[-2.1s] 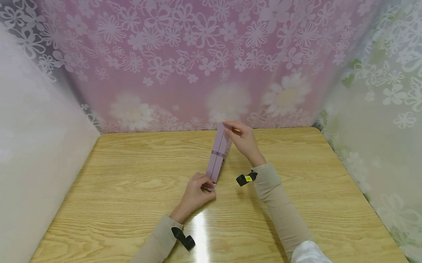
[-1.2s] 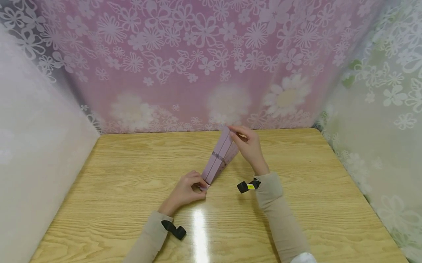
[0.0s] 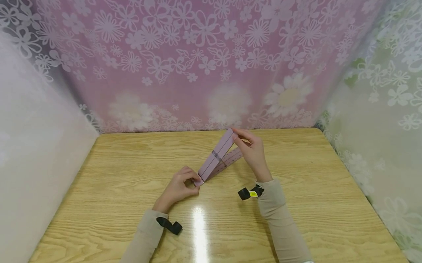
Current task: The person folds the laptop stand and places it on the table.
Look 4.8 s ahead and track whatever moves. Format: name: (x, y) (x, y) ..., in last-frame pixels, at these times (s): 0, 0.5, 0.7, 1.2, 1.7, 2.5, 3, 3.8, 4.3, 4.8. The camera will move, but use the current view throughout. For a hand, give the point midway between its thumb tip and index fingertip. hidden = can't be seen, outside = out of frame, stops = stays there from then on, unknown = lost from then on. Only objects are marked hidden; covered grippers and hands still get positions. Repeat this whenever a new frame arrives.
left hand: (203, 184) (202, 182) (201, 181) (201, 180) (200, 177) (200, 174) (197, 170) (196, 165) stops

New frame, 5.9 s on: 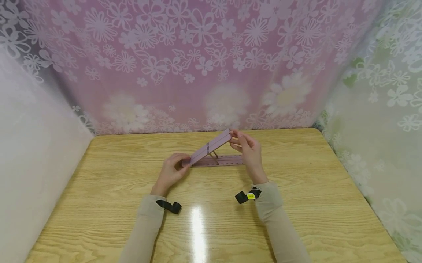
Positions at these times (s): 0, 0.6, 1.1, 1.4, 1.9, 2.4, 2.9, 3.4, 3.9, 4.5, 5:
left hand: (195, 161) (203, 156) (211, 156) (214, 155) (215, 153) (215, 152) (214, 154) stops
right hand: (240, 133) (247, 140) (246, 145) (239, 150) (234, 155) (233, 158) (233, 160) (233, 162) (232, 165) (232, 168) (231, 170)

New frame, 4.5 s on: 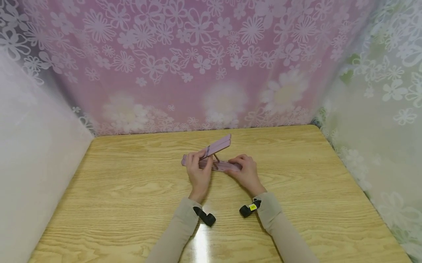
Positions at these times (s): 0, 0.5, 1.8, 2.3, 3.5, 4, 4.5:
left hand: (214, 154) (213, 154) (212, 156) (212, 155) (212, 148) (213, 145) (215, 142)

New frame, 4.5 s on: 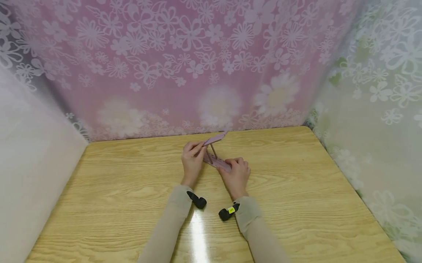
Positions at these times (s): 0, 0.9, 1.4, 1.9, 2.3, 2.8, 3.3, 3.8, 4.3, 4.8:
pink folding laptop stand: (211, 151) (210, 151) (207, 154) (205, 157) stops
right hand: (226, 164) (225, 163) (221, 169) (217, 174) stops

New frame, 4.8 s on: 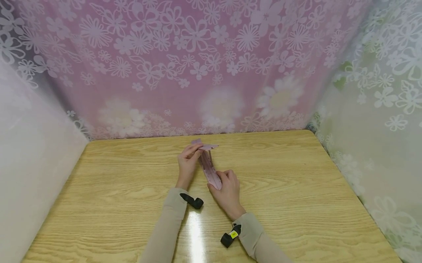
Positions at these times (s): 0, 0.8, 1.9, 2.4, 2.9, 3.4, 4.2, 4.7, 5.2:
right hand: (217, 178) (217, 176) (218, 176) (217, 179) (215, 180) (214, 180) (224, 165) (226, 153) (220, 150)

